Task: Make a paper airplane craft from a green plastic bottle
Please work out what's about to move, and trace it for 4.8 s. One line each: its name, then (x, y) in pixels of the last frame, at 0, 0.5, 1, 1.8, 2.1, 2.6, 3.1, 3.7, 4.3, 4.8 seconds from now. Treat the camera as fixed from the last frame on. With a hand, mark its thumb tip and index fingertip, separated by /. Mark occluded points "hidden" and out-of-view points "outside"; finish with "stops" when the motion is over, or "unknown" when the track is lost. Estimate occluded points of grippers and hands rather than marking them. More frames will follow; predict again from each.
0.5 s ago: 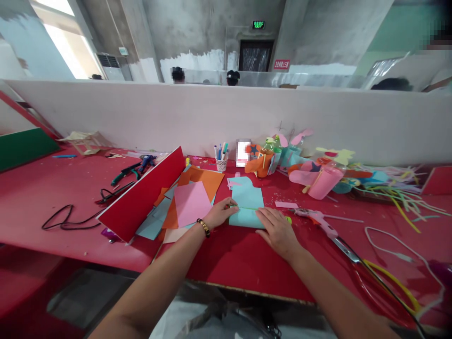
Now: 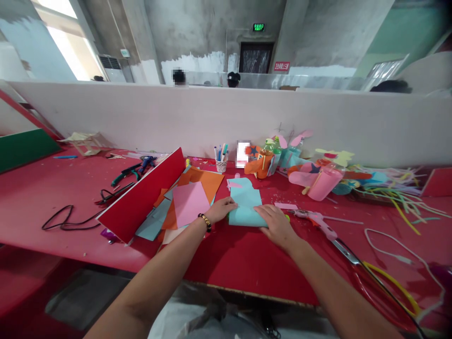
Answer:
green plastic bottle: (254, 217) (252, 219) (253, 227) (254, 229) (255, 230) (255, 227) (252, 220) stops
large light blue paper sheet: (246, 211) (246, 214) (246, 221) (249, 223) (249, 223) (248, 221) stops
left hand: (238, 205)/(235, 209) (236, 205)/(235, 207) (242, 242)/(240, 216) (240, 245)/(239, 218) (240, 243)/(239, 217) (240, 235)/(238, 214) (240, 229)/(240, 210) (242, 220)/(236, 207) (243, 217)/(232, 208) (243, 215)/(232, 201)
right hand: (262, 225)/(253, 209) (261, 227)/(252, 210) (260, 236)/(250, 217) (251, 211)/(251, 205) (252, 208)/(253, 204) (251, 205)/(253, 200) (250, 202)/(252, 199) (250, 199)/(253, 199) (254, 202)/(256, 204) (254, 207)/(258, 209)

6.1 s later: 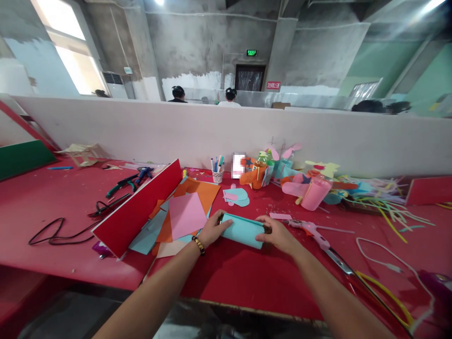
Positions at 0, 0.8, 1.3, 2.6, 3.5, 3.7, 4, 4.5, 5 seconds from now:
green plastic bottle: (246, 232) (241, 247) (245, 251) (235, 255) stops
large light blue paper sheet: (243, 231) (238, 243) (243, 246) (235, 245) stops
pink hot glue gun: (311, 231) (311, 231) (311, 231) (299, 221) (256, 216) (255, 215) (254, 215) (257, 220) (260, 228)
left hand: (232, 220)/(227, 220) (238, 221)/(232, 221) (248, 229)/(244, 218) (243, 239)/(244, 222) stops
right hand: (255, 238)/(255, 223) (247, 267)/(252, 244) (244, 262)/(251, 243) (298, 231)/(298, 229) (253, 221)/(254, 215) (252, 221)/(253, 214) (253, 221)/(254, 214) (256, 226)/(256, 220) (259, 234)/(259, 227)

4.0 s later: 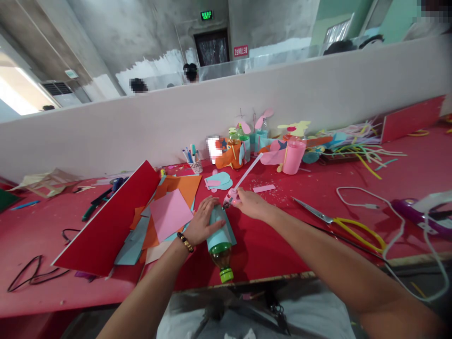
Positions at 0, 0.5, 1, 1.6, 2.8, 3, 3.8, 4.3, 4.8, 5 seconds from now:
green plastic bottle: (220, 242) (220, 242) (219, 241) (220, 242) (229, 238) (234, 236) (235, 235) (219, 240) (222, 229) (225, 230)
large light blue paper sheet: (220, 231) (220, 230) (219, 231) (219, 230) (227, 231) (232, 230) (233, 230) (216, 233) (218, 223) (221, 225)
pink hot glue gun: (233, 197) (236, 201) (238, 207) (242, 218) (300, 195) (310, 191) stops
left hand: (225, 221)/(222, 204) (224, 221)/(223, 205) (225, 221)/(223, 205) (225, 221)/(223, 205) (237, 219)/(233, 205) (246, 218)/(239, 204) (249, 216)/(240, 204) (216, 222)/(215, 208) (205, 210)/(201, 198) (211, 210)/(208, 198)
right hand: (234, 202)/(235, 195) (237, 207)/(238, 200) (240, 214)/(240, 207) (245, 224)/(243, 213) unknown

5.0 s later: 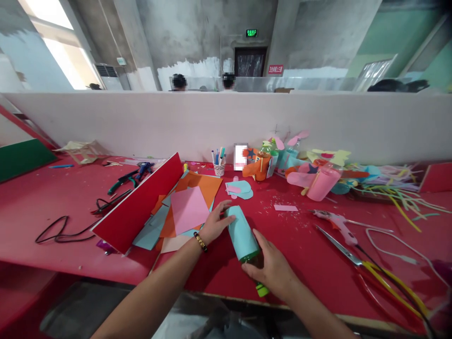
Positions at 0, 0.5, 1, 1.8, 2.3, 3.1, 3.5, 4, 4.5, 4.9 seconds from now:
green plastic bottle: (245, 240) (245, 235) (248, 227) (243, 207) (247, 215) (250, 215) (255, 215) (254, 210) stops
large light blue paper sheet: (242, 234) (240, 231) (243, 225) (239, 209) (243, 217) (249, 216) (253, 219) (253, 217) stops
left hand: (235, 216)/(232, 203) (226, 209)/(228, 203) (232, 225)/(229, 208) (229, 213)/(222, 207) (235, 219)/(233, 212) (246, 231)/(245, 205) (253, 228)/(255, 203) (257, 229)/(252, 195) (254, 229)/(252, 198) (253, 226)/(251, 198)
right hand: (247, 263)/(253, 228) (256, 258)/(253, 230) (266, 239)/(267, 214) (260, 201)/(270, 187) (260, 203)/(269, 192) (262, 202)/(272, 193) (273, 195)/(276, 185) (257, 196)/(260, 179) (253, 220)/(258, 193) (252, 222)/(255, 198)

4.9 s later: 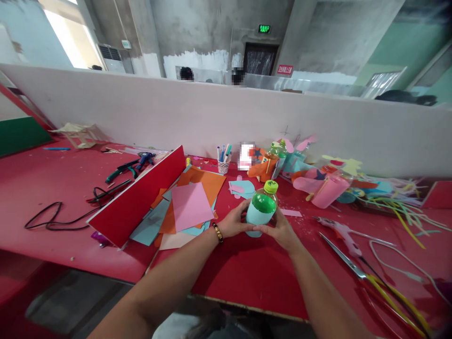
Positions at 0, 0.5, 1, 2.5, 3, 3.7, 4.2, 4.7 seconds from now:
green plastic bottle: (261, 210) (257, 214) (253, 229) (228, 213) (223, 209) (227, 207) stops
large light blue paper sheet: (258, 218) (258, 220) (253, 231) (228, 214) (223, 209) (227, 208) (229, 208) (230, 206)
small light blue paper rectangle: (239, 186) (239, 186) (239, 186) (239, 186) (237, 186) (245, 198) (261, 228) (266, 229)
rounded pink paper cutout: (237, 188) (237, 188) (237, 188) (237, 188) (237, 189) (245, 200) (262, 230) (270, 236)
left hand: (259, 230)/(258, 200) (252, 212)/(247, 194) (245, 208)/(243, 199) (225, 191)/(223, 186) (227, 199)/(223, 186) (228, 199)/(224, 186) (236, 201)/(234, 187) (250, 233)/(255, 223)
right hand: (258, 226)/(262, 200) (259, 231)/(258, 205) (252, 232)/(255, 210) (225, 214)/(230, 198) (235, 193)/(238, 186) (247, 204)/(246, 196) (267, 236)/(263, 223) (272, 238)/(271, 235)

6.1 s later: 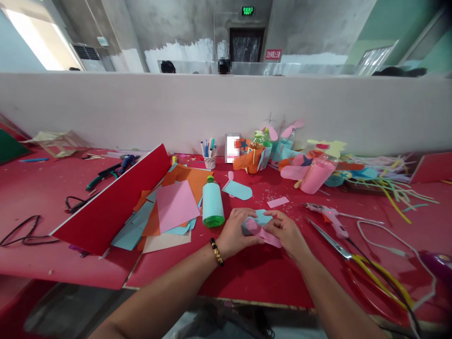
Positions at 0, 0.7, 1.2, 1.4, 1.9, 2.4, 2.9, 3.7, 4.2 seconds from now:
small light blue paper rectangle: (263, 218) (263, 220) (258, 214) (259, 216) (257, 209) (262, 213) stops
rounded pink paper cutout: (260, 233) (255, 230) (256, 230) (256, 233) (253, 226) (247, 242) stops
white marker pen: hidden hidden hidden hidden hidden hidden hidden (210, 149) (222, 141)
left hand: (265, 242)/(258, 219) (251, 219)/(249, 224) (246, 233)/(254, 232) (245, 235)/(255, 234) (254, 237)/(256, 228) (218, 184)/(219, 186) (196, 149)/(194, 148) (212, 146)/(211, 146) (218, 131)/(217, 133)
right hand: (263, 226)/(264, 216) (258, 233)/(259, 213) (261, 231)/(259, 221) (268, 221)/(266, 213) (263, 214)/(264, 208) (273, 207)/(272, 206) (270, 205)/(269, 205) (270, 204)/(268, 205) (271, 202)/(269, 200)

